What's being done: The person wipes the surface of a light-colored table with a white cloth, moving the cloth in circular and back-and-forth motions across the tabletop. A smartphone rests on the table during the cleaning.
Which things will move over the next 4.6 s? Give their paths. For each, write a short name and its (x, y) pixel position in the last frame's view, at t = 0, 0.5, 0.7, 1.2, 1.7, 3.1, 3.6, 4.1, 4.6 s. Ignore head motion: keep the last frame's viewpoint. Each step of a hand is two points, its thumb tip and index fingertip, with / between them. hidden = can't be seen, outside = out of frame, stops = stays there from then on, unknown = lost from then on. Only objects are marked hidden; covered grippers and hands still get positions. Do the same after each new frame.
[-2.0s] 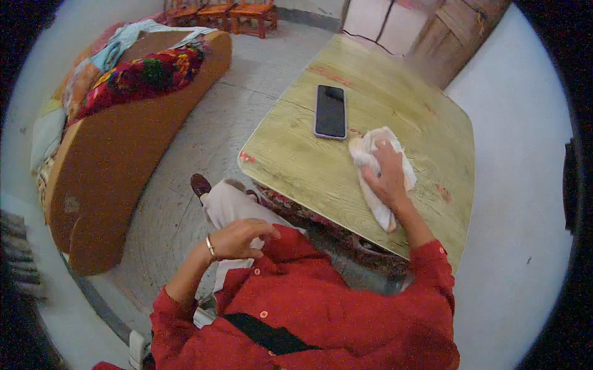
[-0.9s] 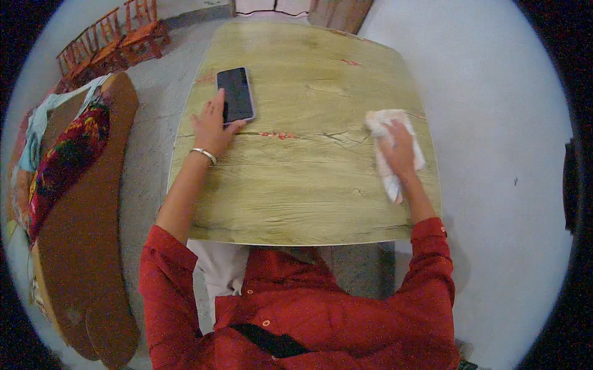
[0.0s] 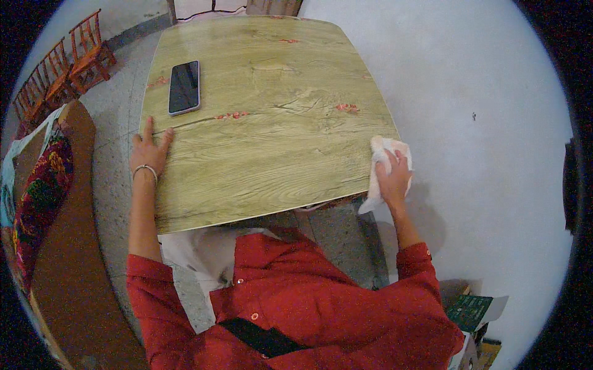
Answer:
white and peach cloth: (390, 169) (359, 157) (384, 143) (349, 147) (325, 84) (328, 122) (369, 144) (365, 146) (315, 149)
right hand: (375, 164)/(384, 149) (343, 154)/(348, 133) (366, 134)/(373, 119) (334, 151)/(332, 129) (312, 85)/(313, 71) (315, 127)/(315, 108) (353, 141)/(358, 123) (347, 146)/(353, 127) (304, 162)/(298, 139)

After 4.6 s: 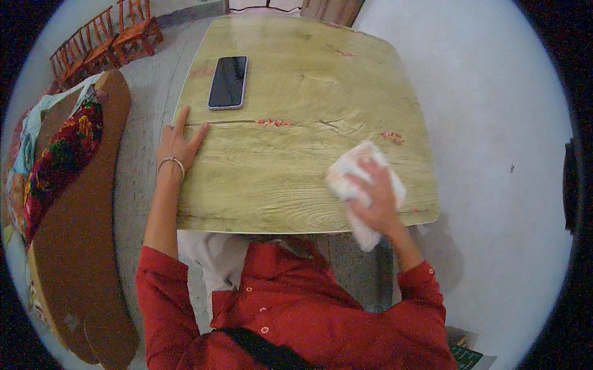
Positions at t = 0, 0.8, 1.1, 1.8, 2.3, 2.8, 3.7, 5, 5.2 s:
white and peach cloth: (367, 188) (372, 123) (298, 142) (278, 134) (366, 145) (392, 187) (321, 149) (316, 129) (270, 168)
right hand: (351, 200)/(350, 173) (351, 117)/(353, 99) (285, 158)/(274, 134) (266, 150)/(254, 126) (343, 149)/(342, 125) (375, 201)/(375, 174) (304, 164)/(294, 137) (294, 139)/(289, 114) (266, 189)/(248, 164)

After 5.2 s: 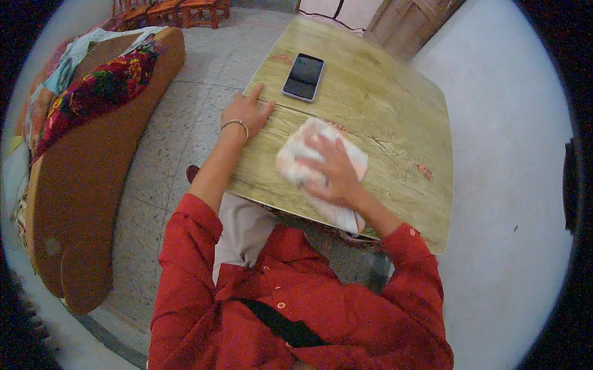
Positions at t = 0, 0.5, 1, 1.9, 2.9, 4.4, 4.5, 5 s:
white and peach cloth: (323, 169) (375, 145) (382, 174) (305, 163) (248, 169) (250, 143) (262, 159) (267, 99)
smartphone in a purple case: (304, 77) (304, 77) (304, 77) (305, 74) (411, 127) (409, 123) (412, 125) (413, 127)
left hand: (272, 104)/(258, 86) (273, 104)/(258, 85) (271, 105)/(256, 87) (331, 191)/(332, 160) (269, 190)/(268, 160) (271, 165)/(269, 132) (278, 182)/(279, 147) (271, 103)/(267, 83)
right hand: (313, 187)/(305, 159) (352, 144)/(355, 122) (363, 181)/(365, 155) (286, 87)/(316, 63) (404, 141)/(424, 130) (410, 133)/(429, 125) stops

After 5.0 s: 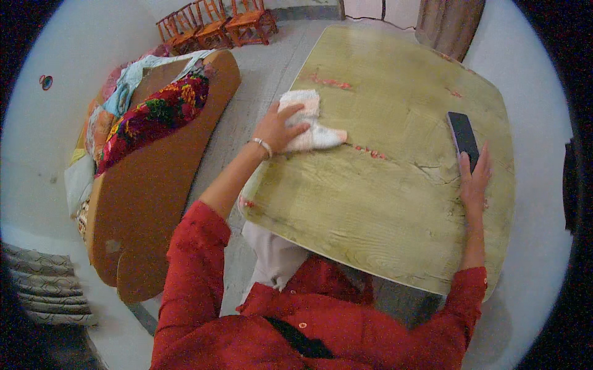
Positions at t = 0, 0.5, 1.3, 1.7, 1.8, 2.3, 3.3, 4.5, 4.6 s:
white and peach cloth: (300, 124) (303, 119) (307, 97) (292, 149) (285, 170) (292, 170) (296, 214) (325, 143) (338, 142)
left hand: (304, 129)/(299, 107) (301, 124)/(294, 107) (308, 101)/(301, 87) (291, 156)/(287, 134) (281, 177)/(278, 153) (312, 182)/(308, 154) (298, 233)/(318, 224) (349, 176)/(355, 151) (354, 175)/(362, 150)

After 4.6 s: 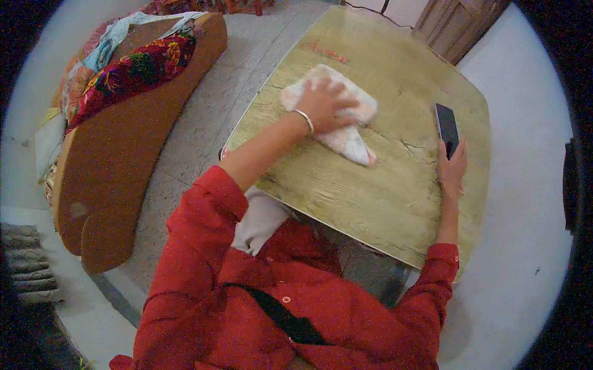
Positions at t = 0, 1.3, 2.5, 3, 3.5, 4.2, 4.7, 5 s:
white and peach cloth: (334, 110) (310, 115) (307, 106) (304, 109) (304, 109) (324, 104) (290, 117) (340, 136)
smartphone in a purple case: (448, 130) (447, 130) (449, 133) (448, 145) stops
left hand: (344, 144)/(355, 122) (330, 123)/(332, 105) (324, 114)/(325, 97) (321, 114)/(321, 97) (322, 115)/(322, 97) (344, 117)/(345, 99) (310, 126)/(314, 106) (353, 149)/(360, 129)
right hand: (441, 143)/(465, 134) (439, 144)/(464, 138) (430, 142)/(459, 148) (441, 154)/(461, 139) (441, 154)/(460, 136) (393, 147)/(403, 127) (395, 146)/(405, 130) (397, 144)/(407, 128)

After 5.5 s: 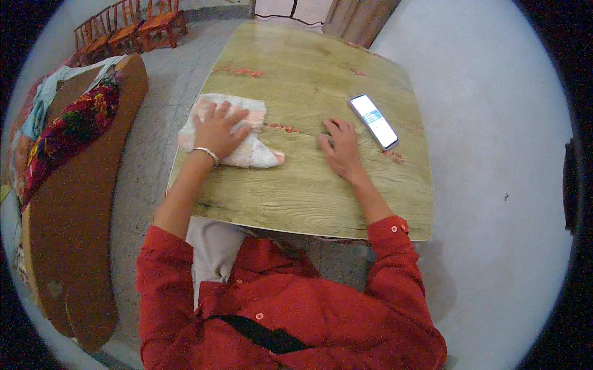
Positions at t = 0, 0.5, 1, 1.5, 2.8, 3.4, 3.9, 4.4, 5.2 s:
white and peach cloth: (229, 131) (215, 159) (261, 162) (251, 146) (287, 169) (287, 169) (287, 169) (287, 169) (264, 114)
smartphone in a purple case: (373, 121) (373, 121) (373, 121) (373, 121) (373, 114) (370, 114) (392, 109) (403, 116) (399, 117)
left hand: (245, 135)/(242, 114) (233, 163)/(236, 141) (247, 163)/(251, 138) (182, 155)/(179, 144) (195, 154)/(179, 142) stops
right hand: (322, 138)/(327, 122) (323, 140)/(328, 125) (322, 137)/(329, 118) (230, 160)/(226, 136) (378, 136)/(393, 120) (375, 137)/(393, 118) (391, 132)/(411, 117) (397, 127)/(416, 125) (235, 123)/(237, 102)

